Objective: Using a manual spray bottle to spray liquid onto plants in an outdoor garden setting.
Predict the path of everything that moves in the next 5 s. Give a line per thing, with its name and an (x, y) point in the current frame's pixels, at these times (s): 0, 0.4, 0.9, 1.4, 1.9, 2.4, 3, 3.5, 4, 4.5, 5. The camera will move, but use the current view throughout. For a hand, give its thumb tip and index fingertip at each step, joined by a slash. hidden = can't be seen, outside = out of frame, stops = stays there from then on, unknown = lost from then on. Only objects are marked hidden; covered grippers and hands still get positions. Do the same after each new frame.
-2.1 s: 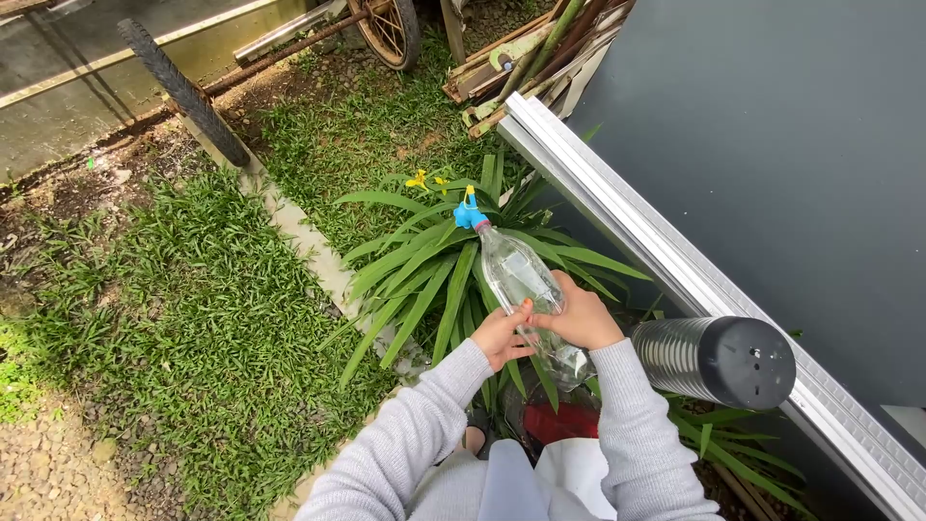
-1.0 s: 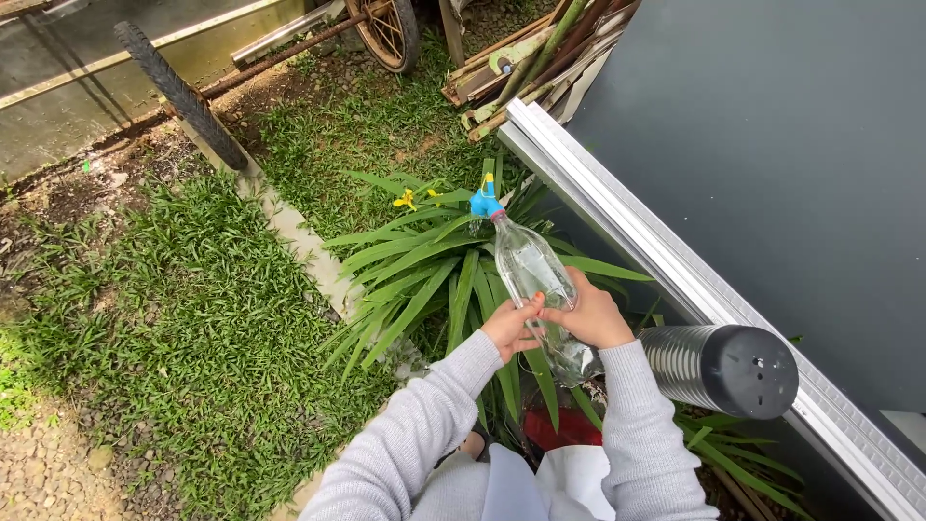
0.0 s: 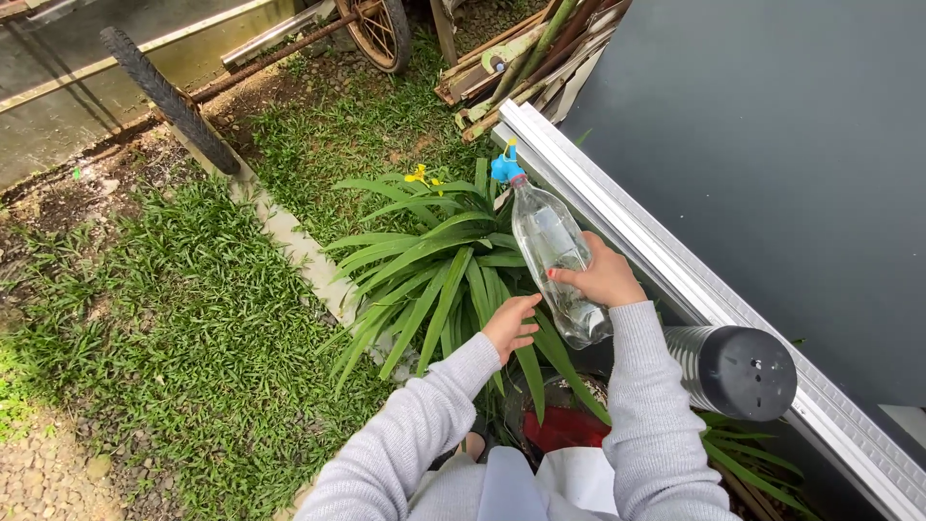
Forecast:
clear plastic bottle with blue spray nozzle: (554, 253) (562, 237) (583, 246) (597, 276) (586, 299) (558, 312) (544, 303) (532, 299) (552, 304) (569, 316) (594, 332)
left hand: (542, 293)/(527, 300) (482, 311)/(467, 313) (437, 291)/(431, 292) (424, 302)/(423, 299) (433, 299)/(437, 297) (421, 301)/(422, 299) (426, 300)/(429, 299) (414, 302)/(419, 301) (421, 299)/(426, 298) (428, 300)/(433, 299) (440, 299)/(443, 298)
right hand: (547, 275)/(582, 237) (550, 263)/(591, 225) (568, 269)/(611, 234) (592, 299)/(634, 268) (583, 325)/(623, 290) (555, 341)/(587, 299) (544, 331)/(573, 286) (531, 326)/(558, 282) (551, 331)/(580, 288) (567, 343)/(599, 305) (591, 359)/(628, 326)

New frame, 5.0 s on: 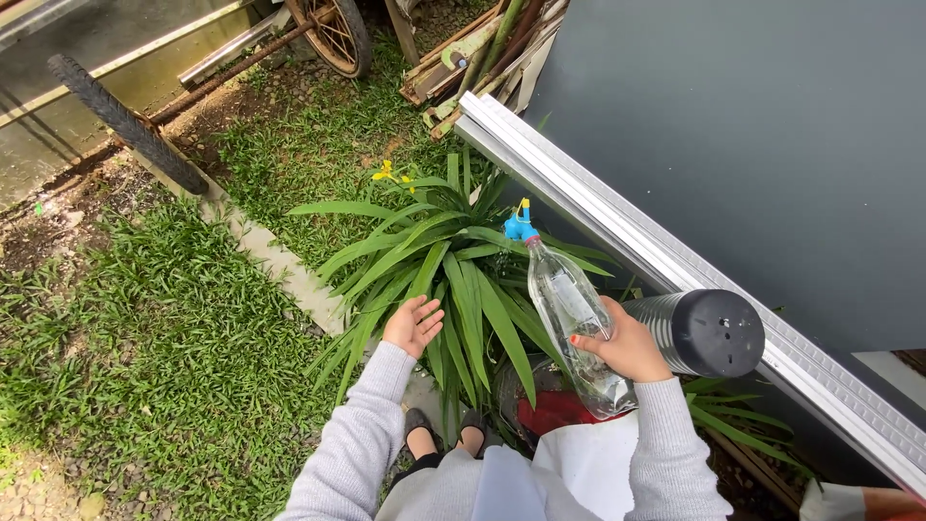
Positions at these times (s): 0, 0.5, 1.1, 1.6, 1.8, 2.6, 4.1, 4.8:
clear plastic bottle with blue spray nozzle: (572, 313) (548, 298) (521, 293) (530, 299) (532, 299) (497, 301) (573, 315) (602, 332)
left hand: (420, 297)/(423, 297) (494, 301)/(484, 299) (520, 301)/(508, 298) (527, 306)/(518, 306) (529, 306)/(520, 304) (495, 307)/(489, 308) (568, 324)/(554, 322) (599, 337)/(581, 334)
right hand: (570, 339)/(603, 303) (549, 322)/(582, 284) (527, 318)/(551, 274) (533, 322)/(559, 278) (534, 322)/(561, 278) (503, 322)/(520, 274) (574, 336)/(602, 300) (603, 352)/(636, 320)

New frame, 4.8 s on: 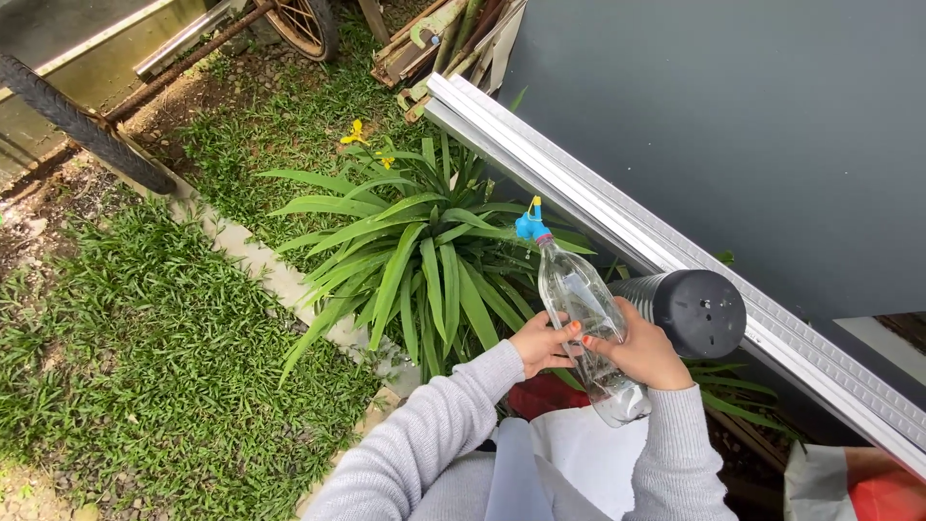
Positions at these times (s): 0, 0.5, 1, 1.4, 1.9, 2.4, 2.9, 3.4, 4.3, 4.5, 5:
clear plastic bottle with blue spray nozzle: (584, 317) (578, 302) (564, 291) (556, 290) (542, 285) (534, 283) (527, 283) (524, 284) stops
left hand: (581, 322)/(565, 318) (576, 312)/(559, 308) (563, 301)/(545, 298) (553, 299)/(536, 296) (540, 296)/(524, 293) (533, 294)/(518, 290) (526, 291)/(512, 289) (524, 293)/(510, 291) stops
right hand: (584, 338)/(617, 303) (576, 327)/(609, 291) (568, 320)/(596, 278) (560, 315)/(585, 272) (546, 311)/(571, 264) (540, 308)/(562, 262) (534, 307)/(555, 260) (534, 308)/(552, 261) stops

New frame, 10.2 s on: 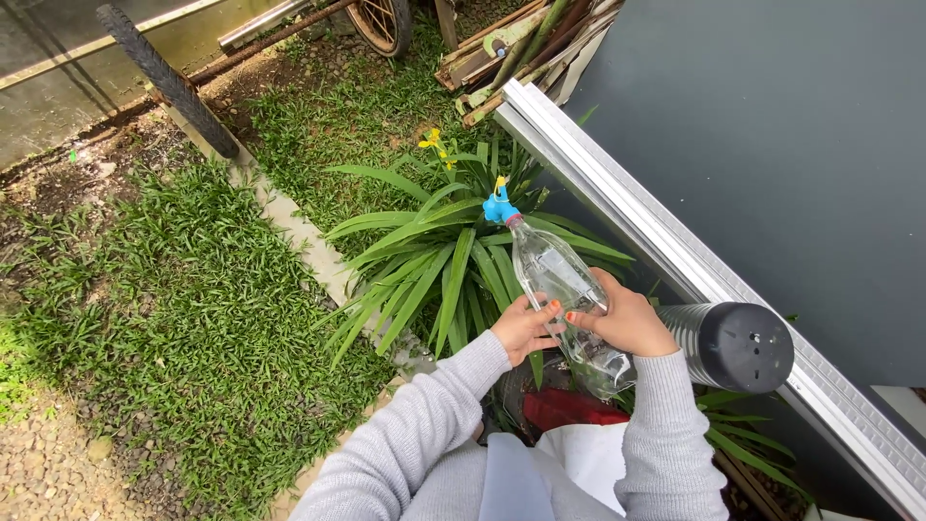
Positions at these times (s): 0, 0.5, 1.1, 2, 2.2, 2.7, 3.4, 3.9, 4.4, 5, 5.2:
clear plastic bottle with blue spray nozzle: (563, 291) (564, 290) (563, 289) (559, 292) (554, 294) (537, 295) (536, 301) (567, 313) (595, 327) (611, 332) (609, 322)
left hand: (559, 299)/(543, 299) (560, 299)/(543, 299) (560, 298)/(544, 298) (556, 300)/(540, 301) (551, 300)/(535, 301) (535, 303)/(519, 304) (535, 307)/(519, 309) (564, 318)/(546, 320) (591, 331)/(571, 332) (607, 337)/(586, 336) (606, 327)/(583, 326)
right hand: (569, 314)/(592, 273) (567, 316)/(592, 272) (569, 313)/(594, 272) (567, 315)/(589, 274) (562, 314)/(584, 274) (548, 318)/(567, 274) (546, 322)/(563, 280) (575, 332)/(596, 293) (599, 351)/(623, 313) (614, 356)/(641, 323) (610, 347)/(639, 315)

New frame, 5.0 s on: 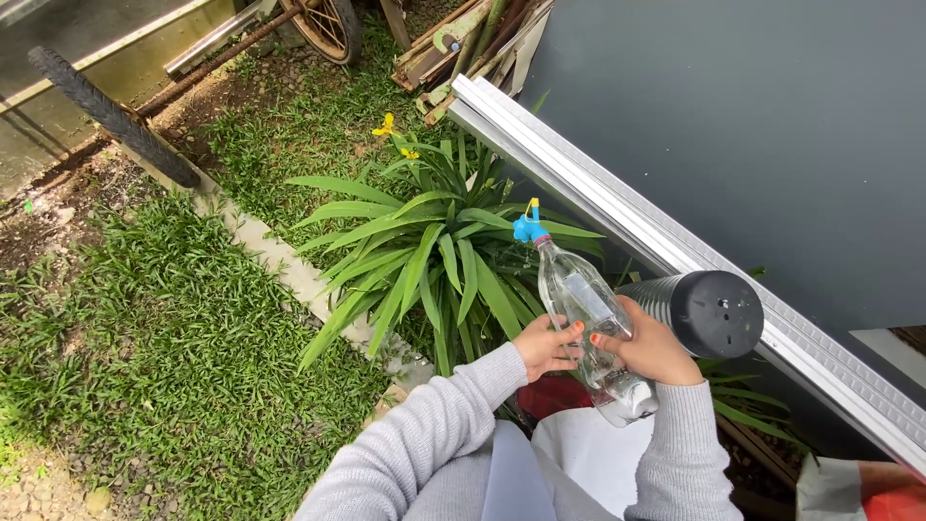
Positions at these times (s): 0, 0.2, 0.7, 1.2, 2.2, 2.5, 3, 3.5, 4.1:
clear plastic bottle with blue spray nozzle: (587, 317) (584, 307) (561, 296) (546, 288) stops
left hand: (584, 322)/(566, 322) (582, 313)/(562, 313) (559, 300)/(542, 305) (544, 293)/(530, 299) (538, 291)/(523, 294) stops
right hand: (590, 341)/(614, 304) (585, 333)/(611, 297) (570, 316)/(590, 279) (547, 309)/(569, 269) (542, 309)/(563, 267) (544, 307)/(565, 266) stops

